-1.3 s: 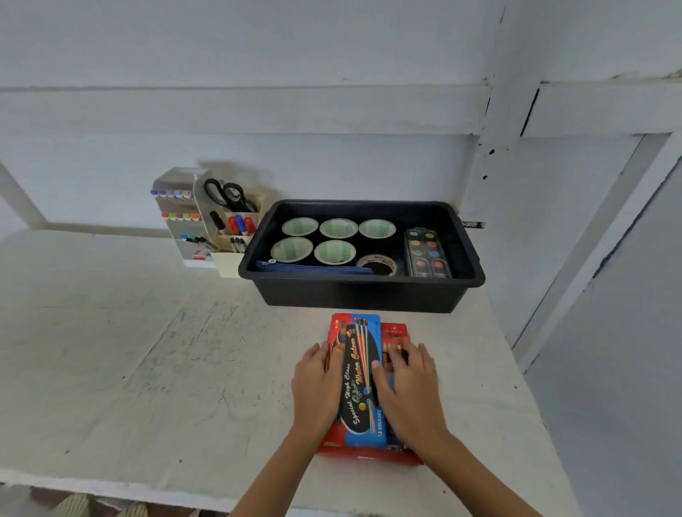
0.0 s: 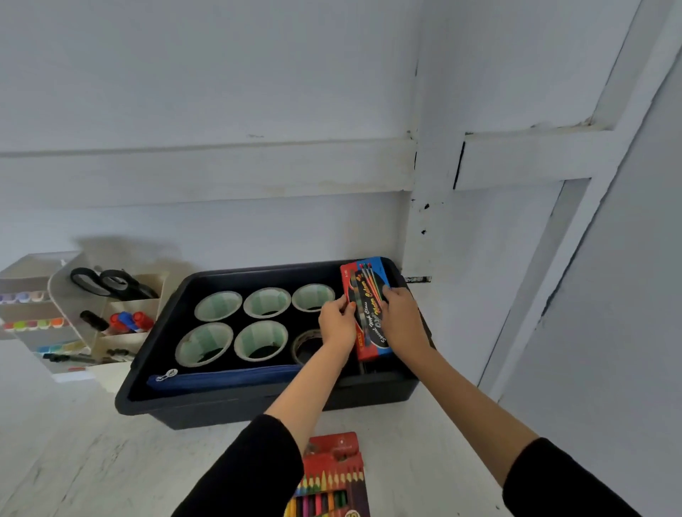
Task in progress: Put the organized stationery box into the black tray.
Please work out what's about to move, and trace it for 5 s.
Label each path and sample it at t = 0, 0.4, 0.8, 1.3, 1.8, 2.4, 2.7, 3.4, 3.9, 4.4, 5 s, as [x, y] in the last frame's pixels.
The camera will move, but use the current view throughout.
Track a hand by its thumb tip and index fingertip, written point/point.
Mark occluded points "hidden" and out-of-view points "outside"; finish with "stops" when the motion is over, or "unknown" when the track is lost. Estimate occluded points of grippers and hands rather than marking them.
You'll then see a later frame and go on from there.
red and blue watercolor box: [369, 308] [367, 322] [371, 319] [375, 320] [375, 320] [375, 320] [375, 320] hidden hidden hidden hidden
red colored pencil box: [328, 499] [328, 499] [328, 499] [328, 499] outside [316, 509] [313, 443] [356, 312] [355, 321] [357, 317] [359, 346]
left hand: [351, 301]/[349, 293] [352, 315]/[356, 322] [357, 315]/[356, 319] [341, 309]/[347, 295] [256, 469]/[258, 447] outside/[243, 507] [245, 461]/[231, 432] [326, 294]/[319, 294] [334, 316]/[328, 303] [340, 314]/[327, 307] [322, 362]/[330, 343]
right hand: [376, 304]/[385, 285] [360, 318]/[379, 298] [366, 327]/[377, 303] [363, 307]/[357, 297] [338, 469]/[334, 453] outside/[351, 477] [343, 459]/[357, 397] [376, 301]/[377, 286] [360, 316]/[371, 292] [363, 316]/[377, 292] [351, 357]/[349, 351]

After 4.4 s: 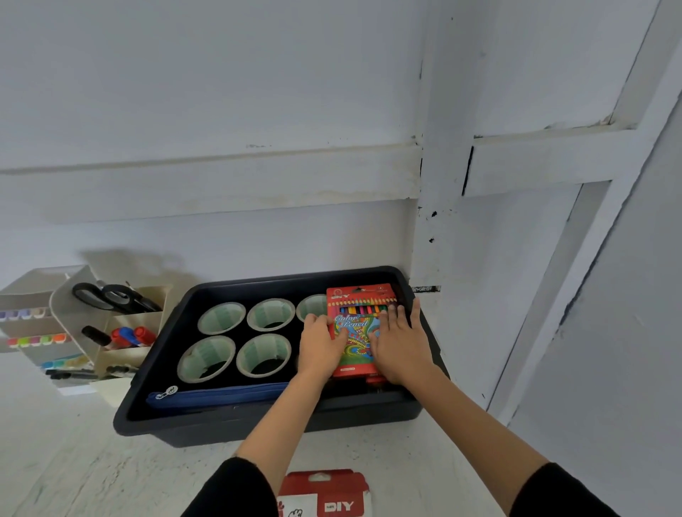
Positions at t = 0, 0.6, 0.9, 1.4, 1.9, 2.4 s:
red colored pencil box: [362, 330] [360, 369] stops
white and red oil pastels box: [323, 504] [323, 504] [323, 504] [337, 496] [341, 331] [368, 316]
left hand: [345, 327]/[332, 319] [324, 381]/[333, 361] [268, 492]/[264, 459] outside [290, 358]/[272, 324] [345, 316]/[342, 309]
right hand: [369, 329]/[383, 303] [354, 376]/[353, 368] [351, 510]/[359, 476] outside/[359, 497] [356, 341]/[371, 316] [372, 310]/[384, 290]

